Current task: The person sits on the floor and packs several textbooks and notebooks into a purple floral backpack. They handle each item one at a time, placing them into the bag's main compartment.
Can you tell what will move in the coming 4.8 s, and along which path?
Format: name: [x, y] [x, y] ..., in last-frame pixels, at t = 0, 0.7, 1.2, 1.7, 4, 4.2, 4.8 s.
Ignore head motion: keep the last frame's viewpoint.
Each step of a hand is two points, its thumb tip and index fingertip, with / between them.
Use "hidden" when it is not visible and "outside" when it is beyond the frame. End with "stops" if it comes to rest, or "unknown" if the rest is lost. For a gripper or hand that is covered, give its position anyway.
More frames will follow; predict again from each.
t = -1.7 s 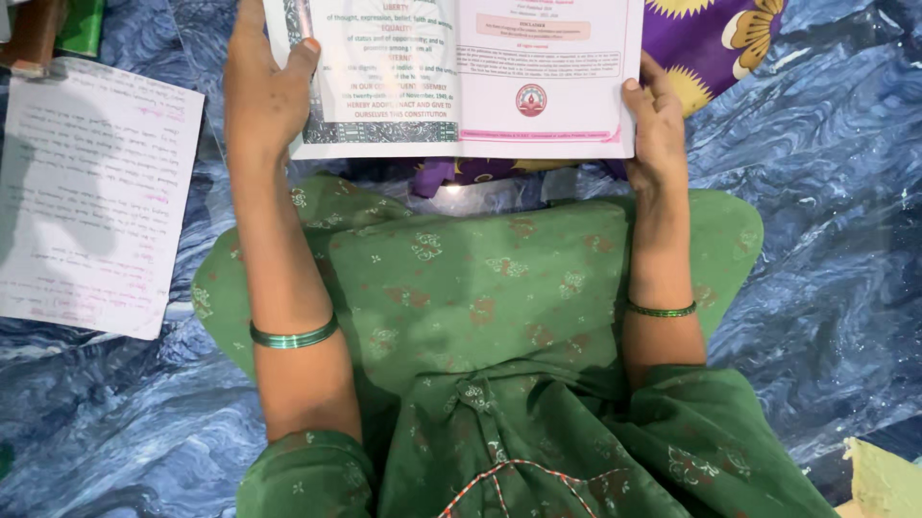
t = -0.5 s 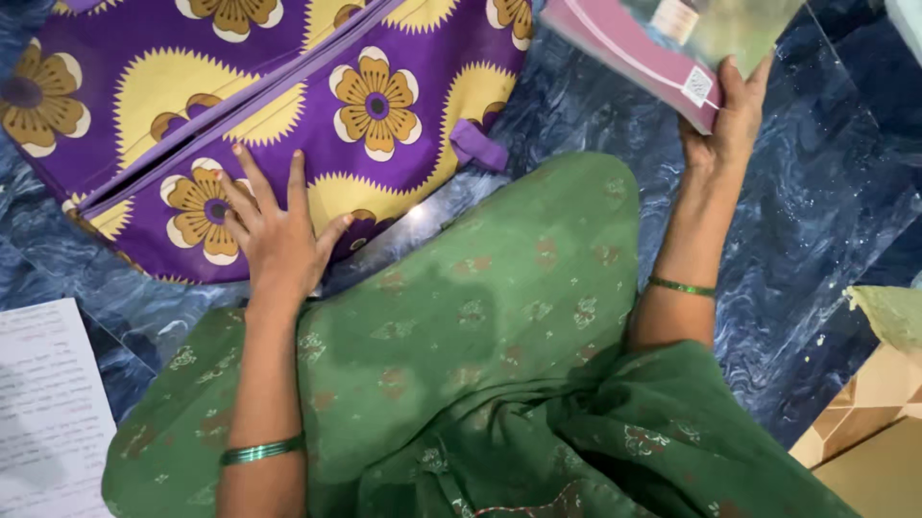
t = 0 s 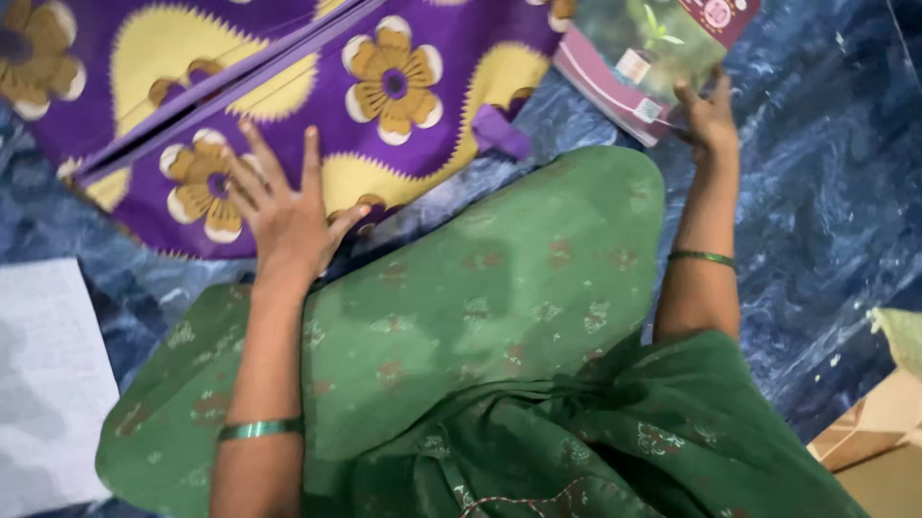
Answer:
maroon and green economics textbook: [655, 50] [661, 23] stops
stack of handwritten papers: [43, 388] [43, 388] [30, 375] [49, 342] hidden [268, 120] [204, 132]
left hand: [371, 210]/[310, 129] [365, 149]/[311, 59] [22, 267]/outside [76, 312]/[62, 307] [95, 299]/[70, 280] [145, 258]/[147, 235] [361, 161]/[375, 144]
right hand: [680, 83]/[717, 58] [506, 35]/outside [327, 139]/[304, 67] [326, 137]/[302, 75] [362, 121]/[362, 49] [385, 159]/[440, 61] [445, 157]/[411, 114]

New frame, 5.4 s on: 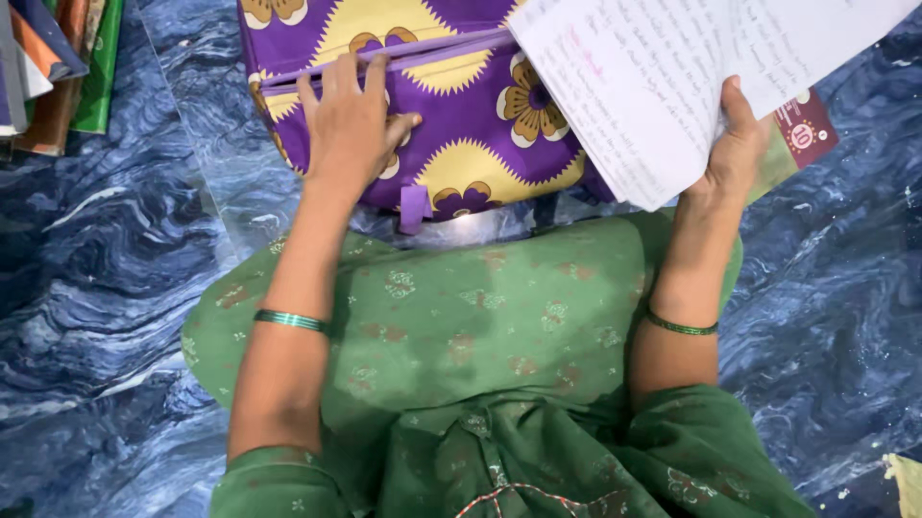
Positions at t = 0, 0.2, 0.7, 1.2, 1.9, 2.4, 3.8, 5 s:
stack of handwritten papers: [677, 79] [739, 77] [864, 147] [589, 138] [544, 55] [471, 3] [384, 59] [384, 59]
purple floral bag: [439, 94] [453, 90] [479, 90] [406, 125] [470, 119] [470, 92] [512, 23] [505, 9]
left hand: [416, 114]/[381, 58] [405, 81]/[392, 98] [415, 126]/[392, 80] [436, 122]/outside [433, 128]/outside [428, 130]/outside [15, 136]/[24, 142] [115, 328]/[102, 313]
right hand: [733, 81]/[733, 50] [787, 93]/[772, 53] [809, 132]/[812, 105] [632, 172]/[630, 130] [616, 81]/[616, 60] [504, 16]/[523, 10] [396, 80]/[419, 57] [399, 70]/[416, 44]

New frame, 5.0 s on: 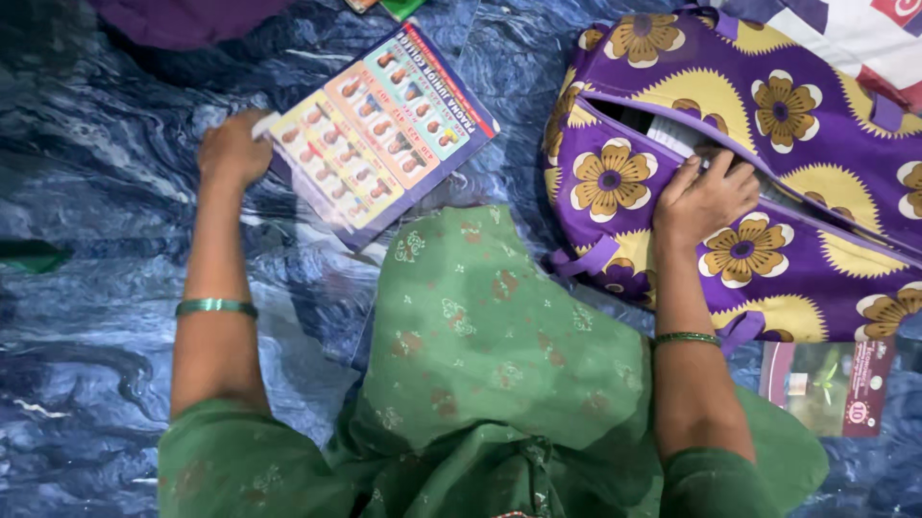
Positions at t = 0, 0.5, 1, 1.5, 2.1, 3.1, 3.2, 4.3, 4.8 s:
purple floral bag: [749, 173] [746, 173] [762, 193] [751, 255] stops
blue Pragna Junior College notebook: [377, 134] [418, 120] [431, 130] [491, 119] [760, 279] [754, 249] [752, 250] [763, 273] [752, 273]
left hand: [271, 138]/[269, 118] [367, 136]/[329, 74] [368, 147]/[349, 106] [440, 125]/[433, 72] [683, 192]/[712, 202] [642, 219]/[648, 168] [644, 224]/[657, 167] [650, 237]/[672, 178] [674, 215]/[675, 154]
right hand: [691, 158]/[714, 152] [692, 154]/[709, 148] [683, 150]/[715, 144] [673, 187]/[710, 166] [760, 298]/[744, 262] [761, 300]/[749, 281] [751, 298]/[742, 283] [742, 311]/[733, 285] [732, 302]/[721, 281]

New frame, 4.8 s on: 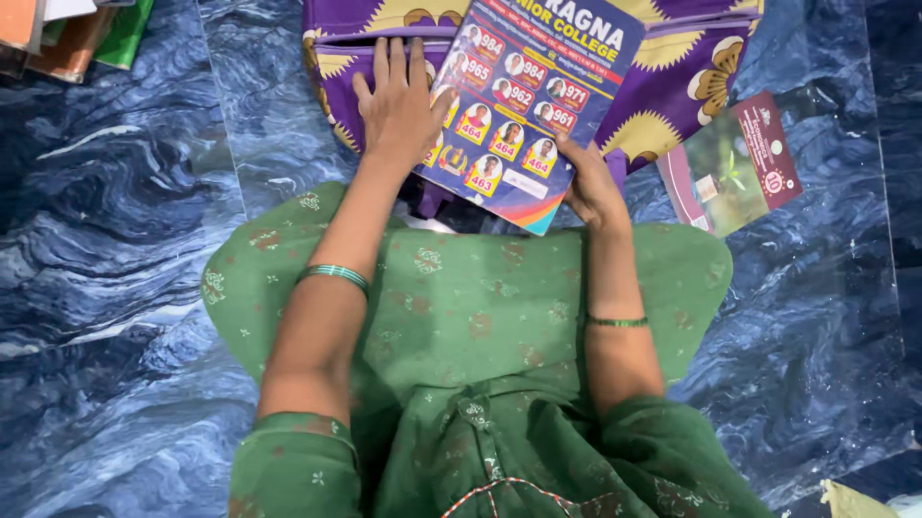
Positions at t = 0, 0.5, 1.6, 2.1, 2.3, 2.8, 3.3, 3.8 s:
purple floral bag: [526, 72] [490, 74] [525, 75] [529, 83] [527, 85] [528, 56] [527, 22] outside
blue Pragna Junior College notebook: [526, 101] [632, 150] [576, 13] [516, 16] stops
left hand: [457, 90]/[415, 34] [403, 33]/[395, 29] [429, 76]/outside [433, 77]/outside [428, 80]/outside [421, 47]/[402, 4] [410, 46]/outside [130, 3]/outside
right hand: [560, 134]/[549, 120] [695, 197]/[671, 188] [592, 44]/[599, 73] [549, 89]/[571, 76] [558, 111]/[579, 105] [482, 117]/[514, 47] [474, 21]/[486, 20] [470, 12]/outside

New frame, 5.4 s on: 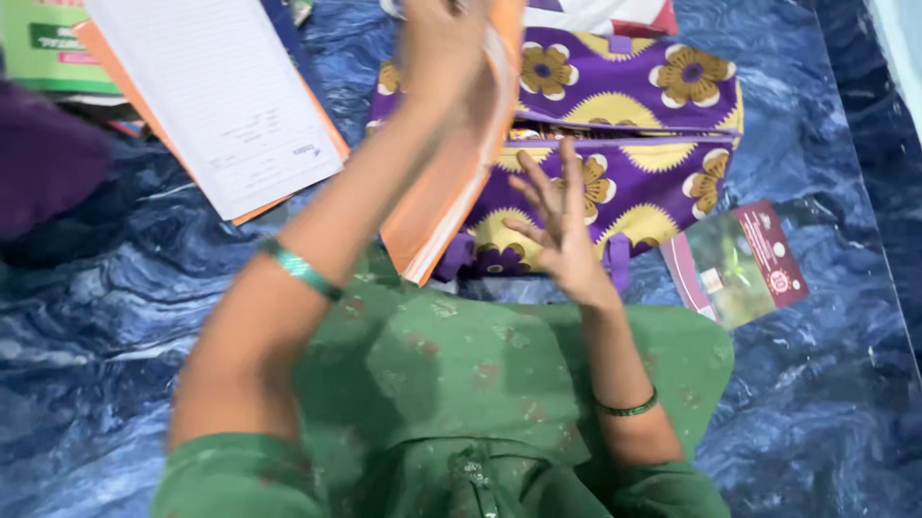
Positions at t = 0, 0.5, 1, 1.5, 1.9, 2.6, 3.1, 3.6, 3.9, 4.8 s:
orange covered book with sticker: [461, 158] [528, 152] [539, 151] [546, 138] [481, 145] [536, 156] [601, 116] [544, 139] [544, 139] [554, 151]
left hand: [501, 6]/outside [492, 146]/[488, 101] [466, 175]/[453, 126] [456, 180]/[457, 144] [437, 193]/[449, 167] [477, 180]/[447, 139] [494, 134]/[490, 93] [483, 182]/[471, 126] [479, 197]/[471, 134] [473, 201]/[474, 133]
right hand: [525, 249]/[562, 159] [543, 203]/[554, 182] [596, 177]/[612, 150] [493, 211]/[525, 127] [402, 252]/[410, 165] [607, 197]/[614, 182] [654, 164]/[677, 136] [608, 168]/[622, 147] [589, 181]/[608, 150] [623, 197]/[610, 189]

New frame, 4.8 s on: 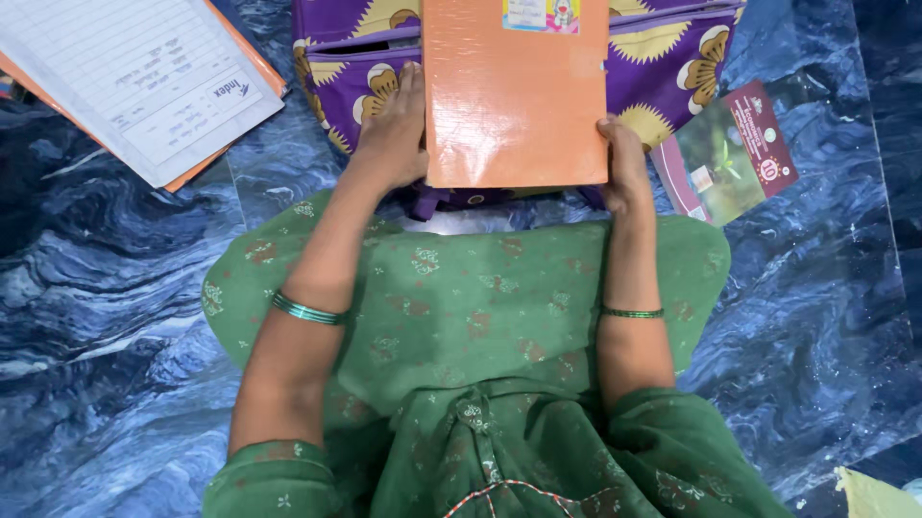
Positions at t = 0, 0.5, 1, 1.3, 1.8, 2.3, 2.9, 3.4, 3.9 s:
purple floral bag: [634, 65] [634, 65] [645, 66] [428, 64] [445, 86] [442, 86] [516, 111] [513, 101] [500, 95]
orange covered book with sticker: [516, 79] [514, 87] [507, 106] [550, 105] [571, 155] [555, 143] [535, 32] [520, 28] [493, 30]
left hand: [428, 152]/[417, 66] [407, 98]/[405, 49] [409, 64]/[399, 49] [414, 70]/[399, 25] [408, 58]/outside [397, 61]/outside [403, 66]/outside [416, 69]/[412, 13] [448, 139]/[413, 110]
right hand: [602, 123]/[586, 113] [571, 136]/[558, 118] [573, 131]/[548, 125] [611, 129]/[605, 102] [660, 169]/[640, 153] [646, 148]/[628, 129] [571, 45]/[553, 40] [544, 97]/[576, 60] [573, 129]/[608, 106]

